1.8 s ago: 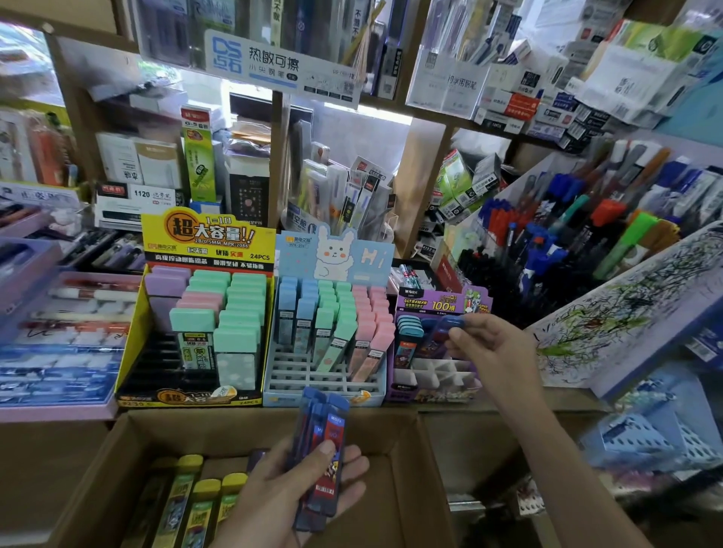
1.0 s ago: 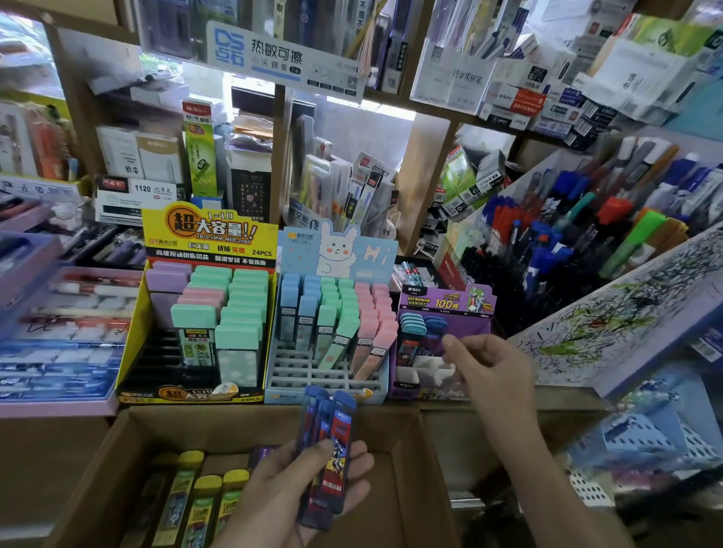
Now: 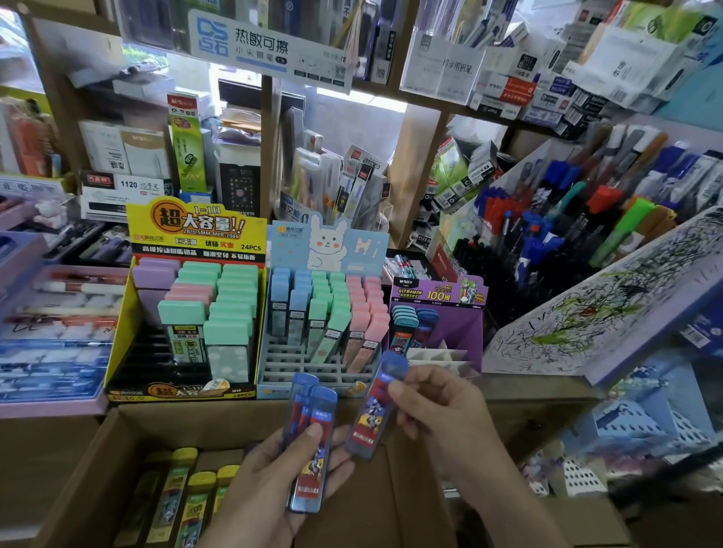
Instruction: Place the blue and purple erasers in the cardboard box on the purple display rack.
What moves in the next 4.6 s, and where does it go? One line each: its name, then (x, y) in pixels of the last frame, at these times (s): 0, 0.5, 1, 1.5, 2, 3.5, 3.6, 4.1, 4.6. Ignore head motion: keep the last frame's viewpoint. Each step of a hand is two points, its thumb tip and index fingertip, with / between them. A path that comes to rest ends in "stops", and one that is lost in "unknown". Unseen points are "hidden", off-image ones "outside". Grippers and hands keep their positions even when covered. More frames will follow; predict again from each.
blue eraser case: (376, 404) (455, 326) (442, 326) (440, 325) (440, 328) (428, 326) (428, 326) hidden hidden
blue eraser case: (313, 452) (314, 453) (315, 455) (314, 455) (316, 456) (329, 449) (341, 436) (447, 333) (429, 336)
blue eraser case: hidden hidden hidden hidden hidden (307, 433) (307, 439) (302, 454) (304, 459)
left hand: (325, 438)/(329, 419) (324, 443)/(334, 426) (326, 444)/(334, 427) (327, 446)/(336, 431) (328, 449)/(336, 432) (335, 444)/(343, 431) (337, 450)/(343, 434) (329, 442)/(339, 443) (340, 456)/(350, 452)
right hand: (393, 392)/(399, 391) (468, 331)/(469, 319) (453, 328)/(450, 320) (449, 327)/(447, 316) (452, 328)/(449, 321) (347, 412)/(354, 415) (358, 402)/(364, 407) (470, 327)/(467, 321) (441, 331)/(444, 324)

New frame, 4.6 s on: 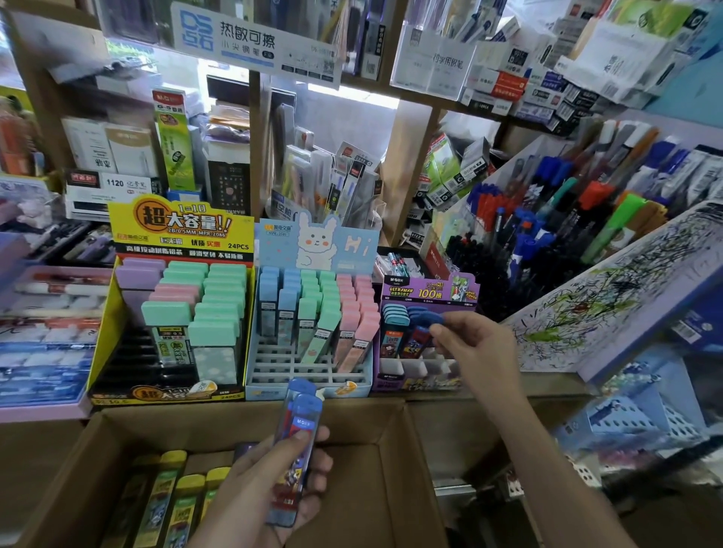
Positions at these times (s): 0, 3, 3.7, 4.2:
blue eraser case: (294, 461) (417, 340) stops
left hand: (327, 458)/(339, 453) (300, 398)/(335, 415) unknown
right hand: (432, 329)/(435, 322) (396, 390)/(398, 383) unknown

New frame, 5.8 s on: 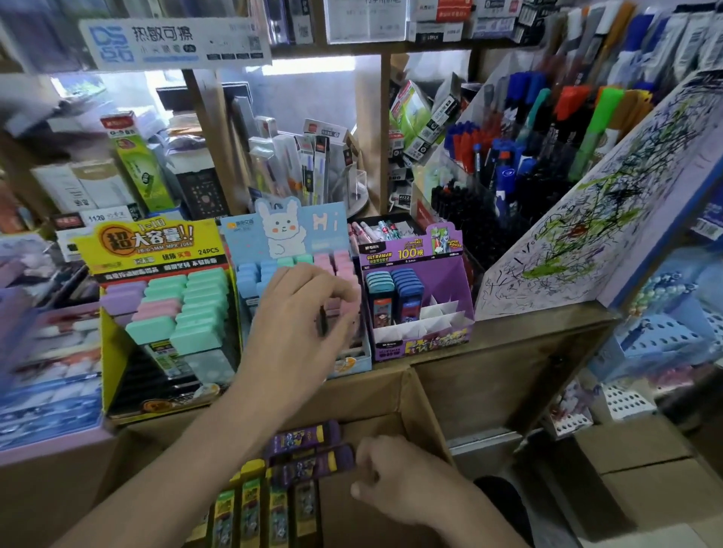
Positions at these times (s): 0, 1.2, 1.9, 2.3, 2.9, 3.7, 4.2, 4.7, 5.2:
purple eraser case: (312, 466) (323, 462) (325, 468) (327, 468) (311, 453) (313, 420) (451, 283) (436, 278) (438, 287)
purple eraser case: (303, 438) (303, 438) (310, 461) (309, 458) (294, 431) (268, 432) (280, 436) (281, 436) (288, 441)
purple eraser case: hidden hidden hidden hidden (288, 427) (251, 430) (260, 430) (262, 431) (270, 433)

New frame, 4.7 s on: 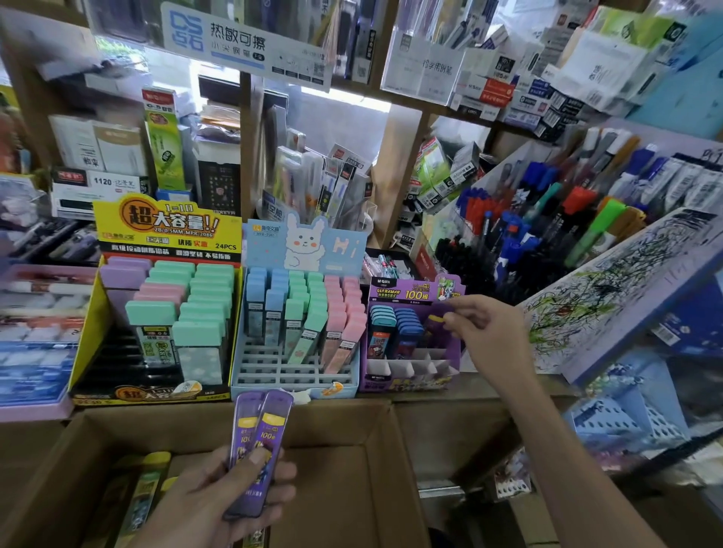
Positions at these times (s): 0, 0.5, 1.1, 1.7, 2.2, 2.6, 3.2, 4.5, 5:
purple eraser case: (263, 450) (270, 457) (268, 450) (296, 437) (455, 326) (440, 321) (437, 334) hidden hidden
purple eraser case: (243, 441) (251, 444) (244, 448) (243, 463) (237, 458) (241, 452) (243, 452) (380, 390) (449, 316)
left hand: (267, 459)/(280, 455) (276, 466)/(287, 460) (273, 471)/(283, 448) (265, 459)/(280, 466) (254, 448)/(277, 470) (257, 446)/(278, 460) (261, 443)/(283, 455) (278, 532)/(275, 511) (283, 525)/(281, 500)
right hand: (450, 318)/(446, 306) (433, 319)/(440, 323) (408, 325)/(410, 333) (313, 398)/(318, 398) (482, 315)/(480, 309) (458, 313)/(453, 304) (434, 323)/(437, 326) (398, 383)/(393, 376) (465, 311)/(464, 302)

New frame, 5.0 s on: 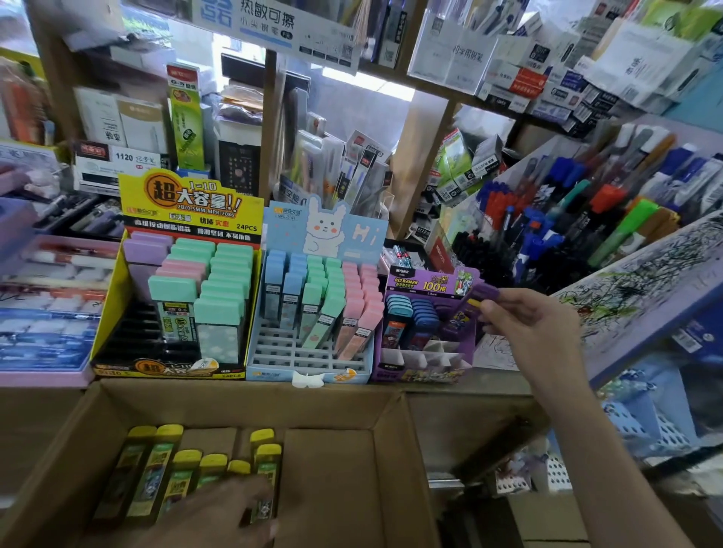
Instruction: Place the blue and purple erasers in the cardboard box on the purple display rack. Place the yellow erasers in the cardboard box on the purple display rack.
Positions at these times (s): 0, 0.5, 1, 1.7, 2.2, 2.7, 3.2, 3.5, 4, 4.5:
purple eraser case: (468, 310) (455, 312) (449, 326) (443, 321) stops
bunch of yellow eraser cases: (180, 477) (180, 477) (180, 477) (180, 477) (180, 477) (180, 477) (180, 477) (180, 477) (90, 538) (127, 542)
yellow eraser case: (265, 482) (265, 482) (265, 482) (265, 482) (265, 482) (265, 482) (265, 482) (265, 482) outside outside
left hand: (294, 503)/(291, 480) (295, 499)/(290, 476) (293, 501)/(291, 477) (225, 490)/(224, 456) (190, 502)/(170, 477) (197, 499)/(180, 471) (194, 508)/(179, 469) (190, 509)/(177, 472) (183, 485)/(164, 461) (184, 479)/(164, 464)
right hand: (485, 306)/(485, 297) (470, 306)/(467, 298) (458, 326)/(455, 321) (260, 479)/(272, 438) (242, 466)/(263, 444) (254, 467)/(269, 439) (253, 486)/(254, 449) (240, 485)/(251, 451) (213, 494)/(216, 485) (217, 514)/(235, 489)

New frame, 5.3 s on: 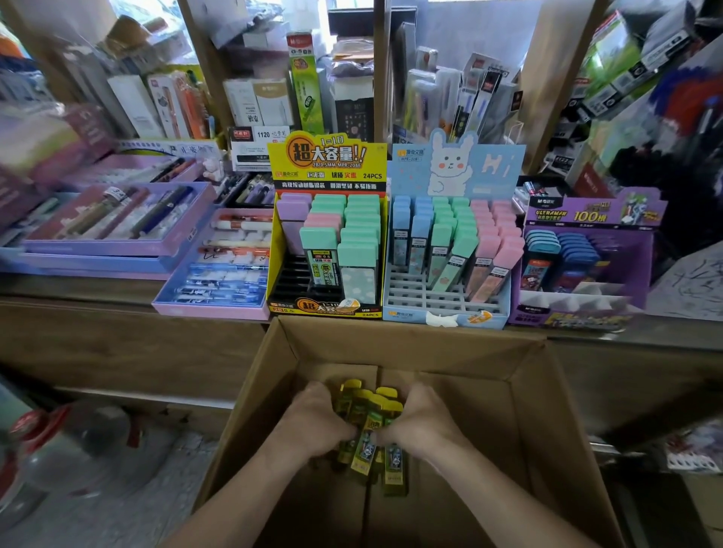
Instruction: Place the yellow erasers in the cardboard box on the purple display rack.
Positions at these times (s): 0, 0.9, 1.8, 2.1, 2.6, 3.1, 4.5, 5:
bunch of yellow eraser cases: (359, 427) (363, 419) (312, 395) (317, 396) (341, 387) (464, 352) hidden hidden
yellow eraser case: (394, 454) hidden (347, 432) (356, 432) (372, 417) (593, 315) (666, 233) (658, 225)
left hand: (355, 432)/(328, 395) (393, 403)/(388, 411) (340, 399)/(335, 391) (347, 406)/(338, 388) (372, 397)/(363, 380) (496, 373)/(480, 343) unknown
right hand: (367, 440)/(387, 402) (373, 408)/(377, 407) (380, 424)/(401, 437) (378, 420)/(404, 420) (390, 408)/(404, 426) (502, 339)/(498, 347) (662, 225)/(641, 230) (640, 230)/(642, 235)

